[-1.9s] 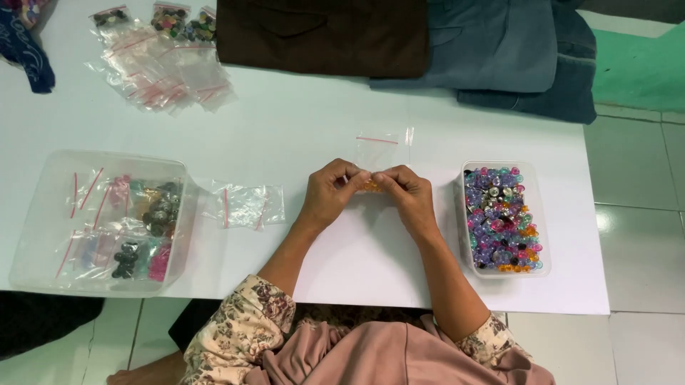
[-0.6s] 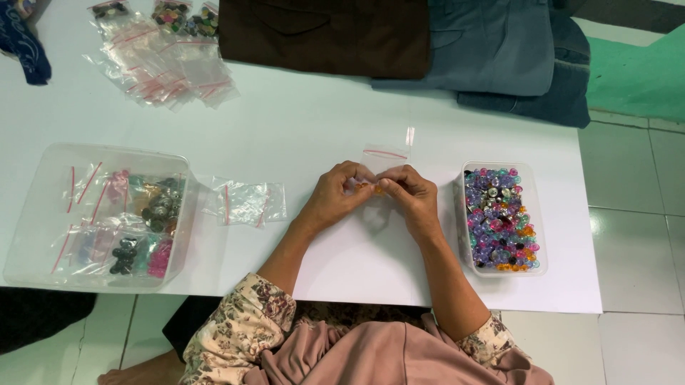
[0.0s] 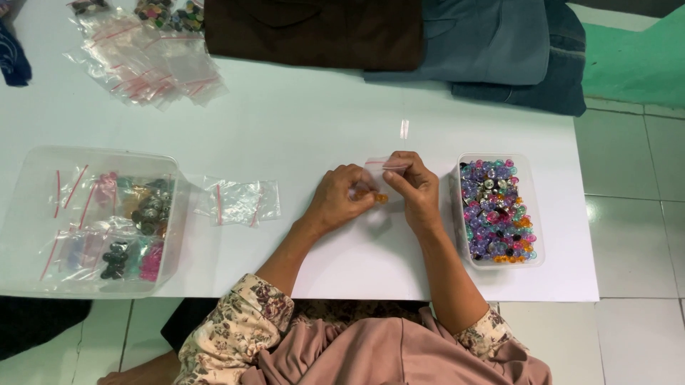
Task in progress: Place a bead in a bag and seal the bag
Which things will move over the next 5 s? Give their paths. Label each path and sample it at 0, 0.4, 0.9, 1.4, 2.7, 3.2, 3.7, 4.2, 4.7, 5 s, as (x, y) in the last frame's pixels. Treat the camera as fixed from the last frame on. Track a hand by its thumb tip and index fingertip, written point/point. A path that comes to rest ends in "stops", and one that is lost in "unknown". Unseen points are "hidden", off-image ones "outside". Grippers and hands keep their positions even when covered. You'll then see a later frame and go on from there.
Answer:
zip bag of orange beads: (380, 181) (386, 188) (374, 170) (373, 160) (384, 173) (377, 176) (376, 179) (373, 177) stops
left hand: (381, 197)/(370, 189) (385, 206)/(369, 200) (370, 184)/(364, 180) (371, 179)/(369, 178) (377, 183)/(374, 186) (378, 182)/(373, 168) (374, 180)/(369, 176) (366, 168)/(362, 170) (363, 167)/(362, 167) (363, 165)/(362, 164)
right hand: (384, 172)/(384, 168) (377, 177)/(380, 174) (388, 171)/(386, 169) (379, 175)/(377, 172) (389, 168)/(389, 162) (387, 170)/(386, 167) (386, 173)/(385, 169) (368, 187)/(369, 184) (359, 196)/(360, 190) (352, 196)/(354, 191)

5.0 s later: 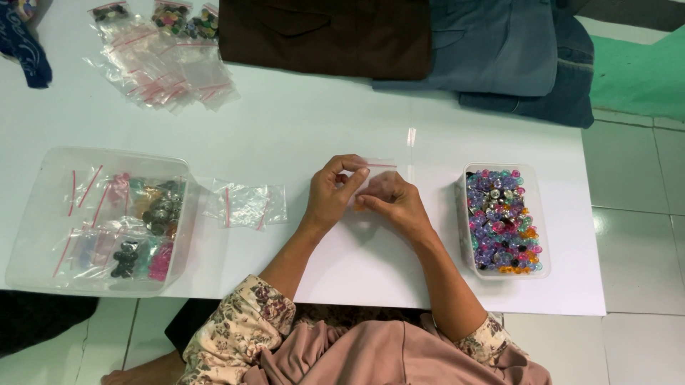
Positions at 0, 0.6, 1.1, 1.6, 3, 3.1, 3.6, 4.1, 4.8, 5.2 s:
zip bag of orange beads: (374, 184) (372, 178) (373, 179) (379, 184) (377, 198) (377, 198) (371, 196) (362, 195) (355, 182) (279, 210)
left hand: (367, 172)/(366, 171) (371, 182)/(367, 183) (371, 181)/(368, 180) (375, 188)/(372, 186) (380, 196)/(379, 190) (381, 193)/(380, 187) (378, 192)/(377, 190) (366, 179)/(367, 179) (342, 161)/(341, 158) (235, 211)/(241, 204)
right hand: (356, 202)/(357, 197) (365, 191)/(362, 187) (372, 188)/(374, 191) (380, 185)/(382, 189) (384, 188)/(385, 188) (386, 189)/(386, 189) (382, 189)/(382, 190) (355, 205)/(356, 200) (356, 202)/(356, 188) (305, 215)/(301, 184)

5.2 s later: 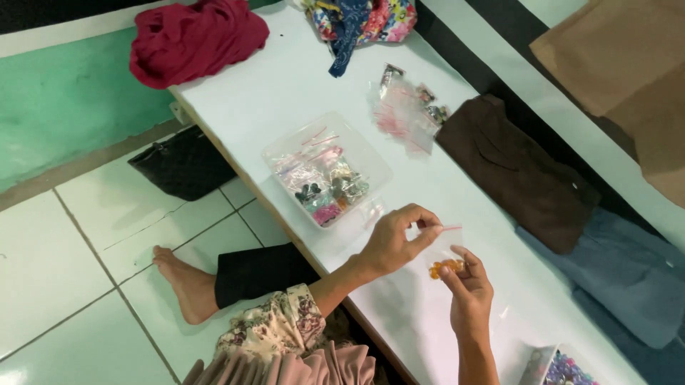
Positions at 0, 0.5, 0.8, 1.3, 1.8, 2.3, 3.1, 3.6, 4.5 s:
zip bag of orange beads: (442, 251) (355, 162) (355, 171) (356, 177) stops
left hand: (439, 229)/(437, 229) (347, 139)/(342, 141) (341, 162)/(336, 164) (338, 161)/(337, 151) (452, 287)/(457, 272) outside outside outside outside
right hand: (444, 269)/(453, 248) (356, 180)/(370, 152) (364, 191)/(365, 159) (389, 192)/(388, 180) (490, 353)/(492, 333) outside outside outside outside

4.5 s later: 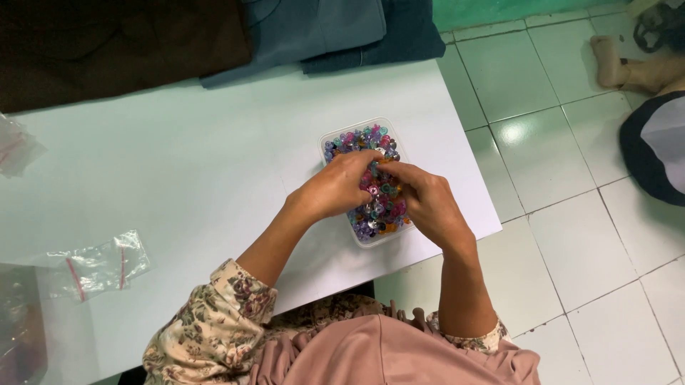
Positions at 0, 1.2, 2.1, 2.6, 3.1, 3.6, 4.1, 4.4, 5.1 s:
pink bead: hidden hidden hidden (261, 187) (248, 189) stops
left hand: (363, 199)/(376, 155) (364, 197)/(366, 184) (351, 189)/(355, 180) (245, 194)/(247, 187) (243, 195)/(240, 182) (351, 201)/(352, 196) (345, 199)/(347, 190) (347, 200)/(352, 192) (248, 221)/(243, 216)
right hand: (406, 186)/(381, 165) (388, 198)/(383, 190) (372, 194)/(373, 187) (268, 185)/(263, 179) (260, 192)/(254, 180) (374, 198)/(369, 190) (370, 198)/(373, 194) (371, 197)/(372, 190) (260, 210)/(258, 204)

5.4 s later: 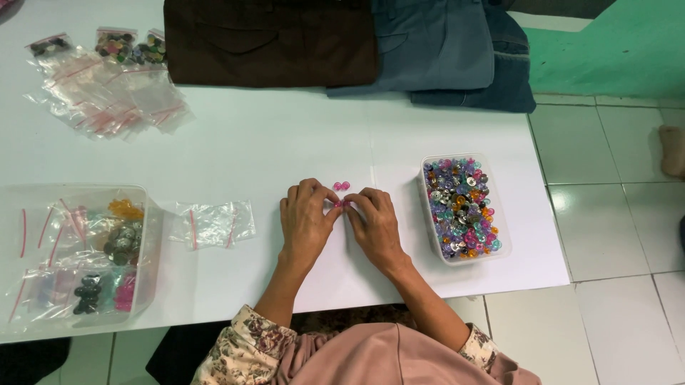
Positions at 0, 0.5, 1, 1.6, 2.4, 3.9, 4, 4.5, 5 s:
pink bead: hidden hidden hidden hidden (423, 238) (338, 227) stops
pink bead: hidden hidden hidden hidden (440, 239) (348, 223) stops
left hand: (337, 211)/(333, 205) (339, 213)/(331, 196) (387, 242)/(384, 223) (461, 241)/(456, 230) (423, 246)/(419, 234) (358, 246)/(360, 239) (384, 248)/(385, 243) (469, 242)/(469, 235) (466, 237)/(466, 233)
right hand: (349, 206)/(346, 200) (350, 206)/(349, 191) (389, 279)/(384, 270) (474, 233)/(474, 222) (439, 242)/(442, 231) (386, 283)/(385, 270) (403, 298)/(398, 290) (489, 251)/(490, 244) (477, 250)/(480, 249)

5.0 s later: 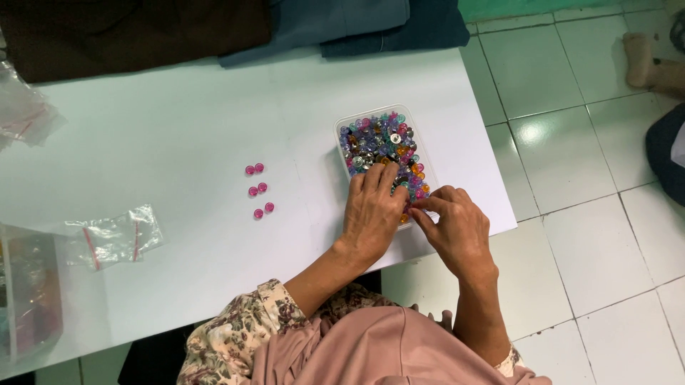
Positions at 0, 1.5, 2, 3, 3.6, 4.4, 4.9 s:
pink bead: (412, 205) (272, 234) stops
pink bead: hidden hidden hidden hidden (251, 147) (249, 158) (240, 164)
pink bead: hidden hidden hidden hidden (262, 153) (258, 154) (249, 158)
left hand: (401, 200)/(398, 197) (272, 242)/(263, 236) (316, 235)/(315, 230) (411, 184)/(407, 175) (255, 150)/(244, 144) (243, 164)/(239, 152) (212, 206)/(204, 190)
right hand: (412, 212)/(416, 210) (285, 235)/(280, 224) (351, 254)/(345, 247) (414, 196)/(417, 186) (264, 157)/(266, 148) (265, 156)/(261, 144) (265, 172)/(253, 167)

